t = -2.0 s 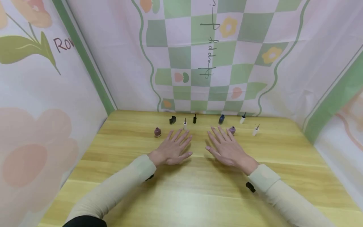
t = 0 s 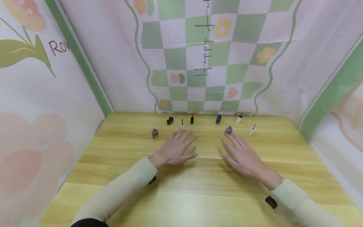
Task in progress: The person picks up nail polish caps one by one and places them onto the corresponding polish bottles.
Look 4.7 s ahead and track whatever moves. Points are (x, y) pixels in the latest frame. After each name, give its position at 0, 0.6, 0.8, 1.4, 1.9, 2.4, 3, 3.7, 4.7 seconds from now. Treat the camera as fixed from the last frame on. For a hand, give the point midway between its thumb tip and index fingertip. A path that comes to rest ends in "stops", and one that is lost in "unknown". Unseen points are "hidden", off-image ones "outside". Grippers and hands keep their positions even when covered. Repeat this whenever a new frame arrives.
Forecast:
left hand: (204, 145) (208, 142) (210, 141) (218, 135) (224, 133) (231, 132) (235, 131) (238, 132) (233, 132)
right hand: (230, 147) (241, 144) (247, 142) (260, 137) (263, 133) (264, 130) (261, 130) (259, 130) (255, 132)

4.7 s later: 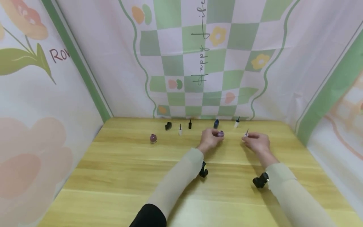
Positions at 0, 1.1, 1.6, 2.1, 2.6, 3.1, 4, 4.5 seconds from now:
light purple nail polish bottle: (221, 134) (214, 135) (211, 136) (210, 139) (209, 141) (207, 142) stops
white cap with purple brush: (246, 135) (239, 137) (237, 136) (233, 137) (230, 137) (227, 138) (223, 139) (221, 140)
left hand: (230, 136) (224, 138) (221, 140) (220, 142) (219, 144) (218, 146) stops
right hand: (252, 136) (246, 138) (245, 137) (242, 136) (239, 137) (235, 138) (231, 139) (229, 140)

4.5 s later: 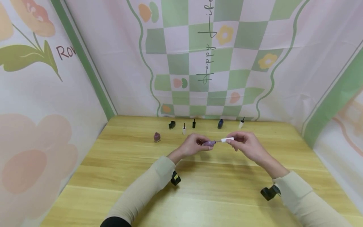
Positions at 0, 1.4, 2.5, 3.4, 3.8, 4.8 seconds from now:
white cap with purple brush: (226, 140) (222, 142) (219, 144) (219, 146) stops
right hand: (234, 140) (229, 142) (228, 144) (230, 147) stops

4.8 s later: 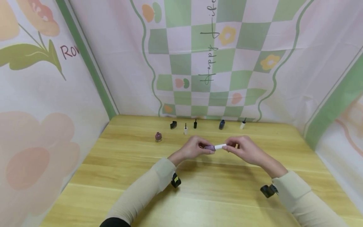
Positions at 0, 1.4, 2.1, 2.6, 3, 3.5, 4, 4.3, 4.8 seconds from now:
light purple nail polish bottle: (210, 148) (210, 148) (210, 148) (210, 148) (211, 149) (213, 149) (217, 150) (218, 149) (221, 148)
white cap with purple brush: (219, 147) (218, 147) (219, 148) (219, 148) (219, 148) (220, 146) (222, 145) (222, 144) (225, 142)
left hand: (222, 151) (222, 151) (222, 152) (222, 152) (222, 152) (224, 152) (226, 152) (226, 151) (230, 151)

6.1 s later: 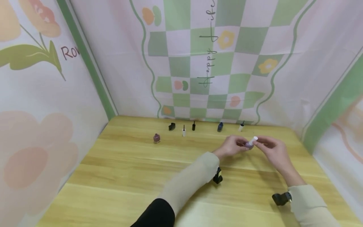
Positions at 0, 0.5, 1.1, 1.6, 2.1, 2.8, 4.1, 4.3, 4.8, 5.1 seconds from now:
light purple nail polish bottle: (249, 146) (256, 147) (259, 149) stops
white cap with purple brush: (254, 141) (260, 143) (263, 145) stops
left hand: (257, 147) (264, 148) (267, 150) (264, 147) (253, 144) (234, 140) (227, 128) stops
right hand: (262, 140) (270, 142) (273, 144) (275, 145) (275, 148) (254, 149) (249, 130) (248, 129) stops

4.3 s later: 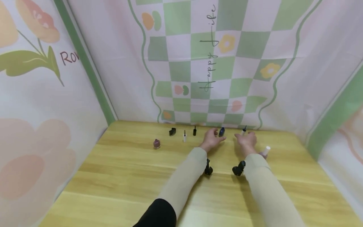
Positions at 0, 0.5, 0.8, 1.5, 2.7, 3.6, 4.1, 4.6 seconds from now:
dark blue nail polish bottle: (222, 132) (222, 131) (222, 131) (221, 132) (213, 135) (209, 142) (206, 144) (205, 146)
white cap with dark blue brush: (244, 132) (244, 132) (243, 132) (242, 131) (232, 136) (233, 139) (231, 140) (227, 141)
left hand: (229, 133) (230, 133) (230, 132) (231, 134) (223, 138) (219, 145) (216, 147) (215, 149)
right hand: (251, 133) (249, 133) (250, 132) (249, 131) (238, 135) (242, 139) (240, 140) (236, 141)

